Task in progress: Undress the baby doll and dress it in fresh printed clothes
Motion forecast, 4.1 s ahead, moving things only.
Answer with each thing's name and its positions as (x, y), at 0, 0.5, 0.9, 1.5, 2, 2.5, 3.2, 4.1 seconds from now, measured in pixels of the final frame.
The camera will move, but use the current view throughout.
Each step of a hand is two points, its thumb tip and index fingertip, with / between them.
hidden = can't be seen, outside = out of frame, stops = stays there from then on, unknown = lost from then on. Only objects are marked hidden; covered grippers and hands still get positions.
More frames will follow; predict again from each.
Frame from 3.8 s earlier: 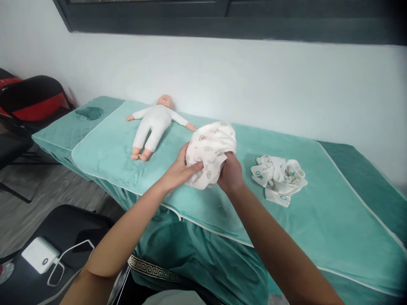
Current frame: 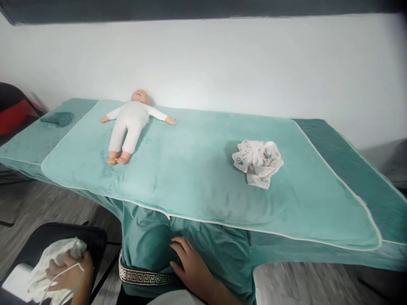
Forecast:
white baby shirt with teal print: (259, 158) (259, 158) (259, 158) (259, 158) (262, 155) (225, 160) (173, 166) (179, 162)
left hand: (92, 248)/(73, 241) (134, 248)/(141, 239) (153, 291)/(150, 281) (185, 273)/(185, 277) (219, 287)/(216, 283) (210, 210)/(215, 198) (168, 178)/(160, 167) (185, 187)/(191, 178)
right hand: (175, 265)/(168, 248) (193, 299)/(197, 297) (202, 289)/(201, 299) (226, 250)/(225, 254) (287, 145)/(289, 149) unknown

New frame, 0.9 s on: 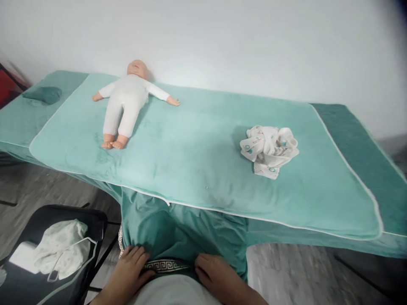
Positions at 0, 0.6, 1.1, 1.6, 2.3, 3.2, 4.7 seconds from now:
white baby shirt with teal print: (270, 146) (270, 146) (275, 143) (233, 147) (174, 153) (184, 149) (196, 157)
left hand: (152, 269)/(150, 261) (184, 256)/(184, 259) (216, 268)/(213, 265) (213, 199)/(219, 187) (169, 166)/(160, 152) (192, 179)/(199, 169) (147, 135)/(148, 120)
right hand: (199, 269)/(198, 277) (227, 238)/(226, 241) (309, 130)/(309, 135) unknown

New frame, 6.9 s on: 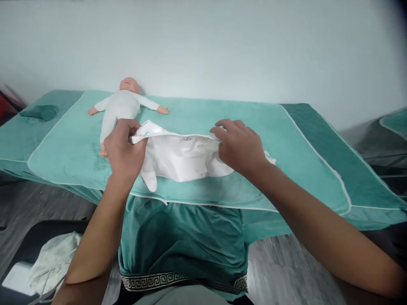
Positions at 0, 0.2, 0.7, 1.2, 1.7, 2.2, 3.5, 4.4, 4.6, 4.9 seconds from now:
white baby shirt with teal print: (183, 156) (182, 160) (187, 156) (182, 157) (180, 142) (179, 142) (184, 144) stops
left hand: (142, 135)/(139, 131) (143, 135)/(140, 131) (140, 137)/(137, 133) (168, 142)/(173, 138) (168, 130)/(168, 122) (168, 137)/(172, 134) (155, 160)/(160, 162) (155, 159)/(159, 161) (155, 157)/(159, 156) (152, 151)/(149, 143)
right hand: (224, 143)/(211, 138) (205, 145)/(201, 143) (227, 136)/(221, 135) (187, 140)/(185, 137) (188, 131)/(190, 122) (184, 140)/(181, 134) (229, 132)/(232, 133) (232, 130)/(235, 124) (240, 131)/(240, 125) (226, 127)/(221, 123)

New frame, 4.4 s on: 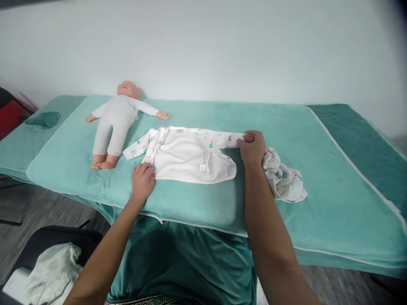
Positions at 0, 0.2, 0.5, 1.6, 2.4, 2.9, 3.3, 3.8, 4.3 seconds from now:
white baby shirt with teal print: (186, 155) (186, 155) (184, 156) (178, 158) (173, 158) (178, 158) (178, 157) (181, 157) (170, 159)
left hand: (150, 172)/(154, 175) (149, 171)/(154, 170) (146, 165)/(143, 154) (151, 169)/(152, 167) (136, 158)/(129, 147) (145, 168)/(149, 161) (155, 180)/(161, 179) (153, 178)/(157, 179) (135, 169)/(140, 172)
right hand: (241, 140)/(245, 134) (251, 142)/(251, 134) (232, 139)/(226, 134) (164, 136)/(166, 129) (164, 138)/(163, 137) (170, 147)/(169, 139) (174, 150)/(173, 142) (211, 184)/(210, 181) (198, 172)/(193, 171)

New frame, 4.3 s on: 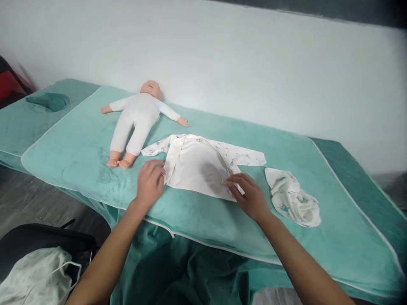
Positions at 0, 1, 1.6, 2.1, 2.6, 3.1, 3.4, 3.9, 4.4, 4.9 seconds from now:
white baby shirt with teal print: (198, 167) (192, 158) (192, 158) (192, 158) (183, 166) (186, 170) (180, 166) (175, 165) (176, 164) (179, 163)
baby doll with white body: (141, 114) (149, 110) (210, 157) (206, 158) (209, 160) (209, 160) (209, 159) (207, 163) (206, 161) (210, 158)
left hand: (160, 172)/(165, 176) (133, 119)/(136, 115) (204, 171)/(196, 154) (184, 164)/(187, 162) (148, 151)/(150, 150) (184, 152)/(182, 149) (170, 140)/(170, 141) (166, 139)/(163, 139) (176, 145)/(175, 140) (177, 146)/(175, 143)

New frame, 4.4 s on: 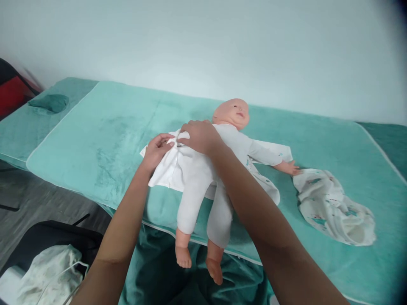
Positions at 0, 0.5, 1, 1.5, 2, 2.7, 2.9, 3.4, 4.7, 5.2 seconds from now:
white baby shirt with teal print: (174, 168) (179, 165) (189, 160) (219, 159) (215, 157) (205, 160) (202, 160) (203, 161) (255, 177) (251, 175)
baby doll with white body: (212, 161) (217, 157) (214, 154) (212, 155) (214, 156) (218, 160) (218, 160) (218, 160) (206, 154) (204, 153)
left hand: (175, 144)/(174, 138) (177, 144)/(175, 141) (202, 128)/(204, 128) (194, 129)/(191, 127) (194, 190)/(196, 182) (151, 153)/(151, 139) (142, 143)/(144, 134) (136, 153)/(143, 143) (251, 131)/(256, 120) (246, 137)/(251, 129)
right hand: (180, 138)/(181, 135) (252, 141)/(248, 141) (238, 146)/(242, 132) (236, 145)/(238, 134) (252, 143)/(240, 151) (220, 173)/(232, 182) (218, 173)/(230, 181) (222, 174)/(233, 184) (273, 151)/(274, 147) (271, 148)/(265, 151)

